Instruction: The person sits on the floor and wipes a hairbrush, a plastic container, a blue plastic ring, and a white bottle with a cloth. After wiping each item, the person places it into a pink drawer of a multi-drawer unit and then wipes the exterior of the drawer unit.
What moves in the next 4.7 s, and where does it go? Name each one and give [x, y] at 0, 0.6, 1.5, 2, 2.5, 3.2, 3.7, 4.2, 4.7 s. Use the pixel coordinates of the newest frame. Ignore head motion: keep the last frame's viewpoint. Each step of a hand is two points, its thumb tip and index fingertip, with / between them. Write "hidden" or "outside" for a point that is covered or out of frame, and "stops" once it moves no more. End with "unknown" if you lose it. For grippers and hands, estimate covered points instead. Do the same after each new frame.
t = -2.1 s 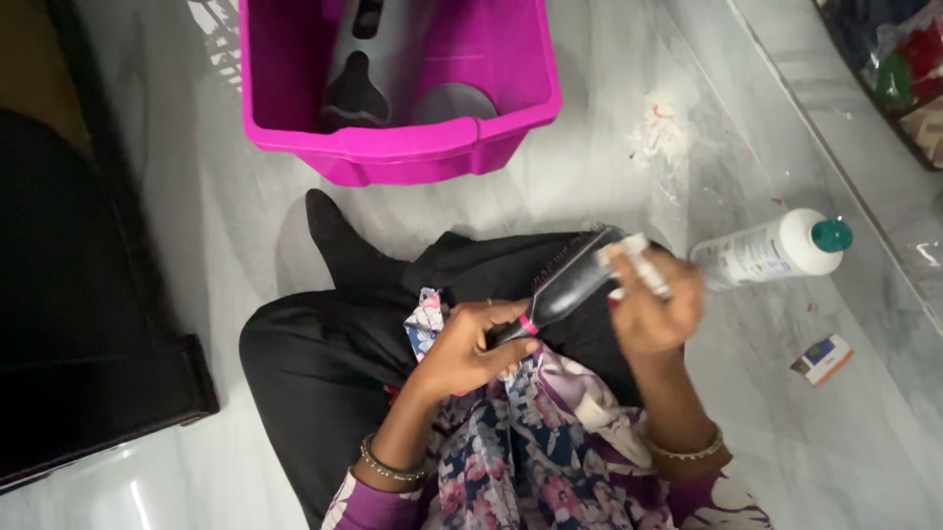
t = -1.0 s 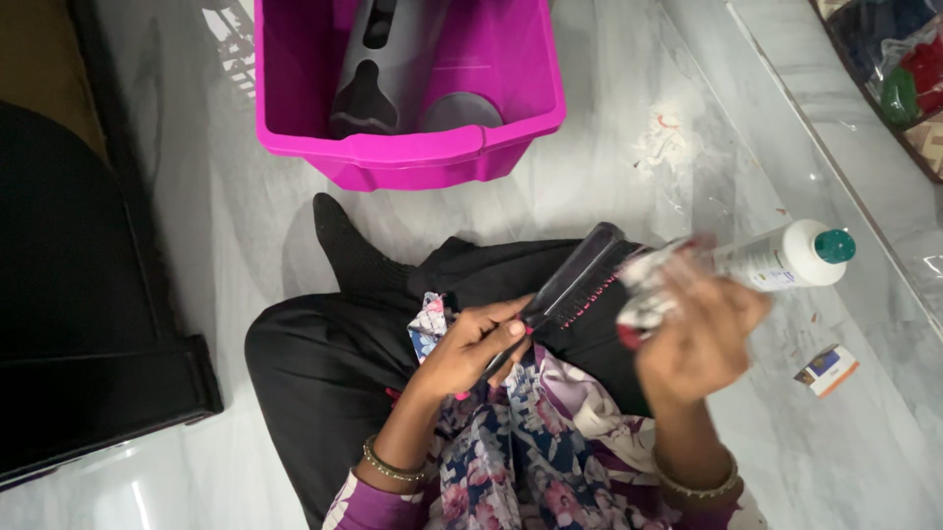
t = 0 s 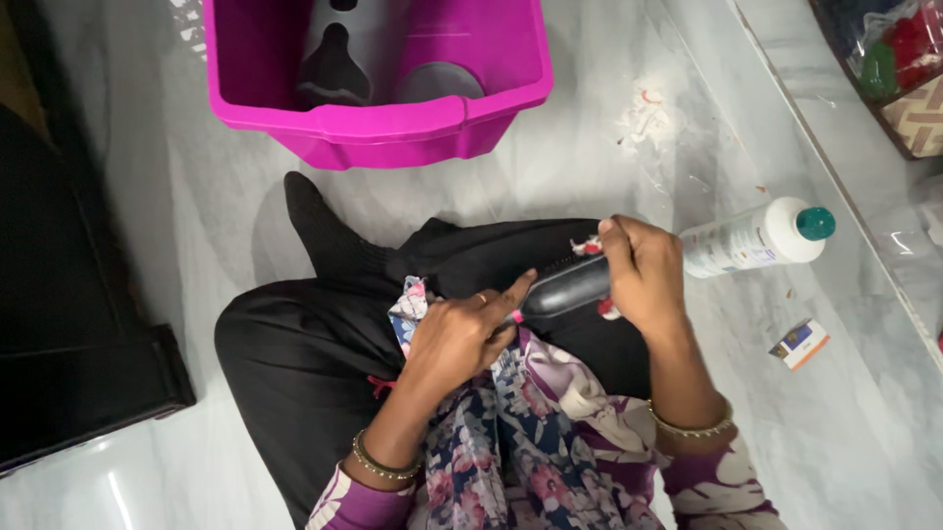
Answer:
black and pink hairbrush: [548, 299] [524, 287] [526, 273] [506, 263] [522, 266] [483, 264] [522, 284] [535, 294] [543, 298]
white, red and black patterned cloth: [598, 265] [560, 213] [475, 316] [449, 375] [488, 321] [479, 373] [518, 339] [546, 269] [609, 251]
left hand: [509, 327]/[533, 271] [489, 284]/[519, 253] [435, 273]/[517, 263] [412, 268]/[501, 280] [468, 280]/[513, 285] [445, 271]/[502, 256] [494, 298]/[535, 291] [529, 305]/[543, 322] [532, 311]/[544, 328]
right hand: [608, 223]/[609, 250] [570, 221]/[574, 200] [492, 340]/[474, 326] [461, 410]/[445, 398] [497, 341]/[492, 307] [472, 409]/[464, 387] [527, 355]/[520, 336] [570, 280]/[551, 252] [630, 248]/[622, 217]

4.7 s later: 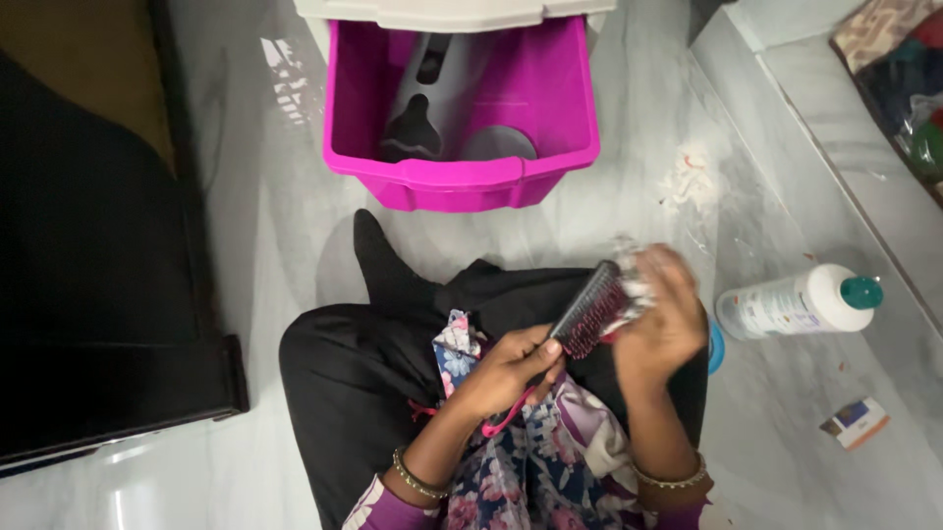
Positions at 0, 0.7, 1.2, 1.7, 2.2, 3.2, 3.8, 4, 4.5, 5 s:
black and pink hairbrush: [567, 333] [482, 288] [499, 225] [513, 125] [479, 18] [475, 76] stops
white, red and black patterned cloth: [631, 287] [563, 387] [555, 336] [544, 268] [538, 121] [553, 170] [616, 318] [713, 355] [760, 392] [724, 372]
round purple plastic container: hidden hidden hidden hidden hidden hidden [685, 295] [685, 295] [685, 295] [730, 317]
left hand: [557, 339]/[567, 358] [459, 332]/[462, 274] [500, 315]/[443, 241] [506, 229]/[484, 132] [490, 49]/[486, 27] [539, 195]/[543, 139] [595, 308]/[602, 283] [696, 386]/[703, 333] [747, 336]/[750, 333] [715, 302]/[698, 283]
right hand: [650, 286]/[643, 257] [543, 371]/[556, 370] [529, 315]/[510, 311] [545, 200]/[541, 141] [494, 31]/[487, 8] [589, 142]/[602, 119] [620, 304]/[624, 301] [734, 339]/[733, 347] [781, 374]/[771, 375] [723, 359]/[722, 344]

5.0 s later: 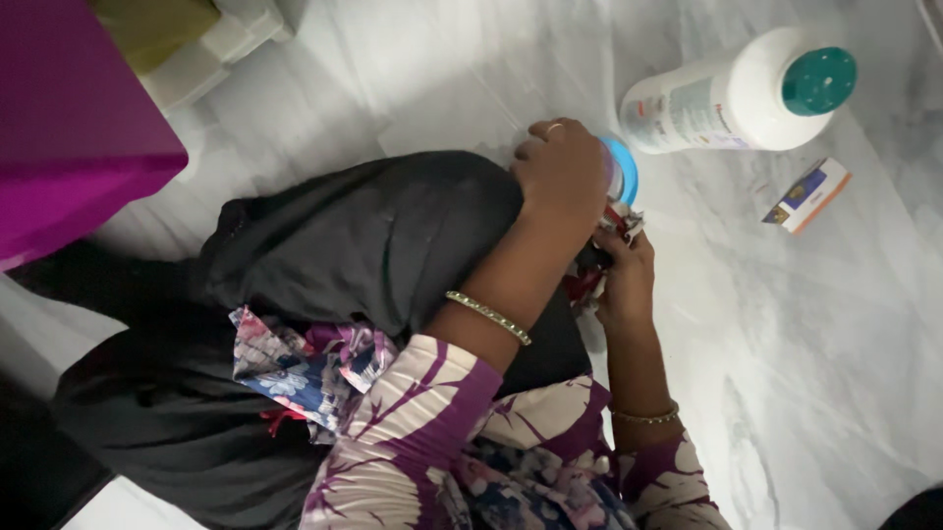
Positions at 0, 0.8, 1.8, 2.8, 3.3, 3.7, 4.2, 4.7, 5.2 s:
white, red and black patterned cloth: [604, 250] [654, 304] [17, 469] [35, 451] outside [160, 344] [34, 464] [197, 344] [139, 392]
round purple plastic container: [604, 168] [582, 271] [88, 386] [101, 399] [167, 410] [121, 434] [130, 419] [143, 414] [178, 374]
left hand: [581, 155]/[556, 129] [588, 270]/[558, 220] [3, 396]/[70, 351] outside/[63, 364] [66, 410]/[138, 338] [175, 475]/[67, 374] [177, 448]/[106, 367] [184, 434]/[89, 373] [205, 390]/[148, 344]
right hand: [600, 235]/[601, 208] [653, 289]/[649, 270] [74, 519]/[15, 461] [91, 485]/[40, 475] [6, 503]/[21, 428] [165, 356]/[174, 321] [68, 502]/[47, 480] [188, 302]/[158, 301] [129, 378]/[133, 342]

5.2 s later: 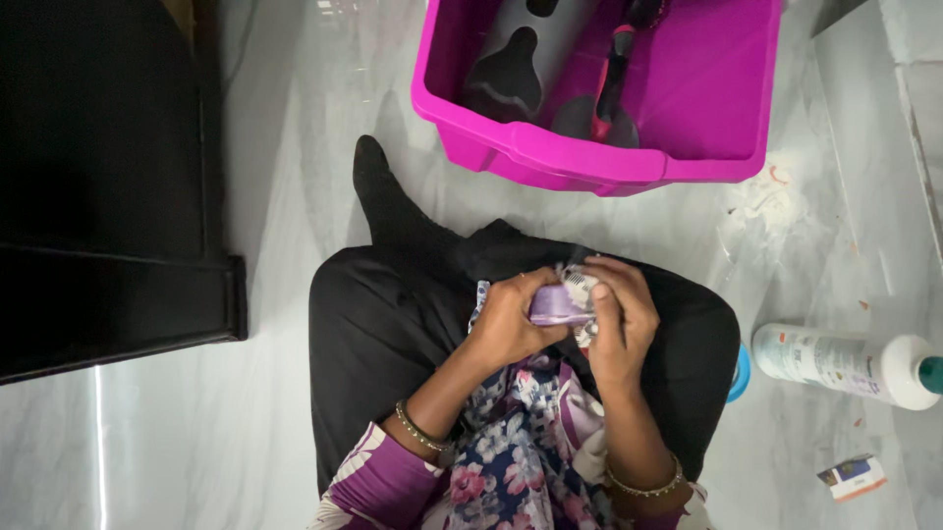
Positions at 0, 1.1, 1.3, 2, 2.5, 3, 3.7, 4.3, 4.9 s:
white, red and black patterned cloth: [584, 299] [582, 287] [555, 290] [570, 332] [583, 305] [587, 278] stops
round purple plastic container: [557, 305] [532, 276] [517, 267] [555, 294] [479, 239] [554, 324] [662, 22] [615, 57] [613, 99]
left hand: [571, 325]/[562, 277] [511, 255]/[531, 253] [483, 243]/[515, 243] [567, 281]/[556, 253] [452, 219]/[470, 209] [531, 284]/[529, 260] [676, 18]/outside [592, 112]/[561, 62] [578, 124]/[570, 84]
right hand: [598, 288]/[587, 271] [582, 303]/[591, 254] [528, 316]/[562, 274] [617, 283]/[576, 263] [612, 289]/[587, 275] [550, 388]/[562, 339] [689, 24]/outside [619, 94]/[644, 37] [652, 135]/[667, 97]

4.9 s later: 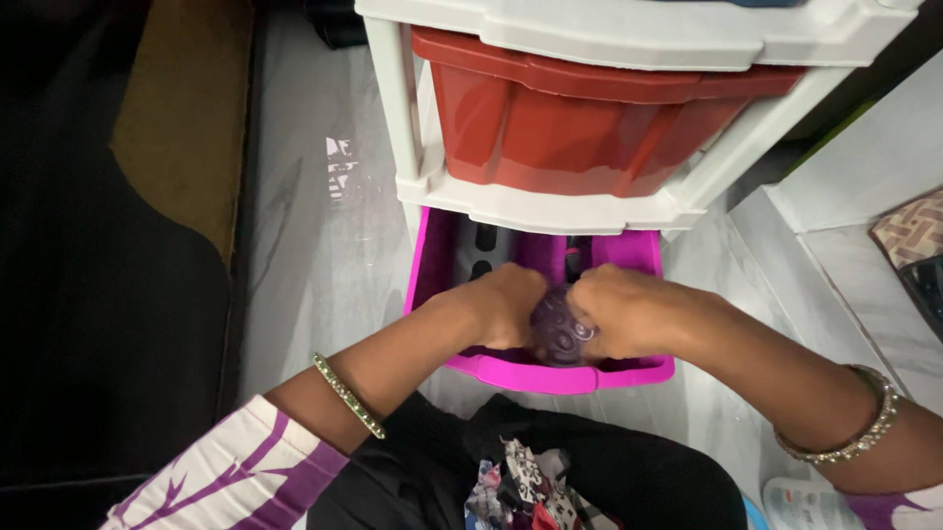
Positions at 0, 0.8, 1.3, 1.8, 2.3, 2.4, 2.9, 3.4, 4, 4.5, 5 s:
white, red and black patterned cloth: [538, 486] [538, 486] [538, 486] [538, 486] [538, 486] [538, 486] [525, 513] outside outside outside outside
round purple plastic container: [561, 324] [575, 303] [564, 336] stops
blue plastic ring: [753, 514] [753, 514] [753, 514] [753, 514] [753, 514] [753, 514] [753, 514] [753, 514] [753, 514] outside outside
left hand: [533, 347]/[524, 315] [577, 293]/[588, 265] [576, 284]/[561, 286] [581, 273]/[562, 261] outside/[661, 478] outside/[611, 497] outside outside outside outside outside
right hand: [595, 355]/[601, 325] [656, 289]/[646, 272] [709, 383]/[704, 362] [695, 403]/[693, 386] [631, 524]/[644, 483] outside/[603, 511] outside/[536, 514] outside outside outside outside

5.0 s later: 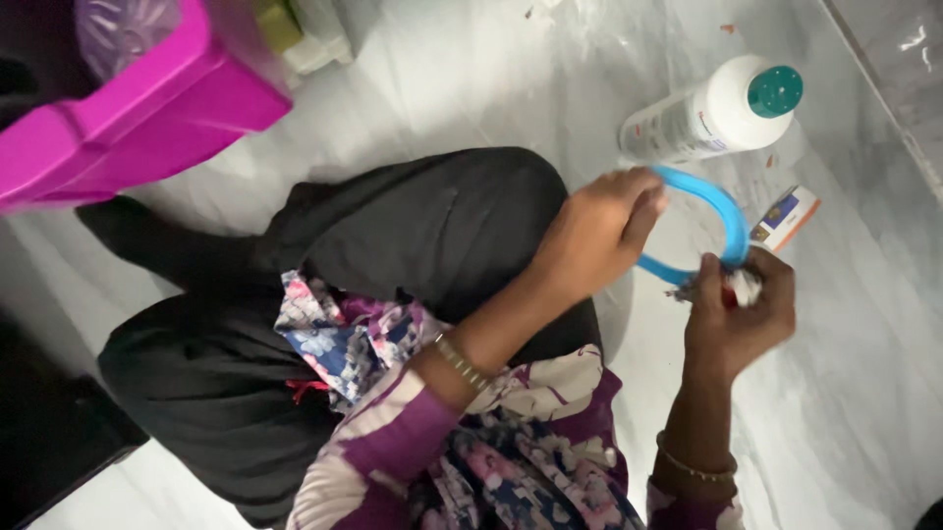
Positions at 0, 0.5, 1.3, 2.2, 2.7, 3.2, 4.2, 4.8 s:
white, red and black patterned cloth: [728, 287] [415, 402] [191, 311] [238, 256] [386, 177] [385, 154] [333, 302] [342, 303]
blue plastic ring: [690, 225] [370, 287] [318, 265] [260, 284] [276, 276] [290, 288] [273, 303] [266, 319]
left hand: [659, 201]/[653, 184] [322, 293]/[343, 251] [323, 318]/[325, 302] [280, 319]/[294, 273] [277, 305]/[295, 259] [299, 309]/[308, 265] [240, 295]/[267, 252] [228, 309]/[254, 261]
right hand: [711, 259]/[738, 257] [417, 367]/[429, 338] [238, 324]/[208, 311] [326, 239]/[274, 215] [462, 171]/[479, 143] [448, 147]/[465, 110] [365, 320]/[358, 320] [376, 329]/[362, 312]

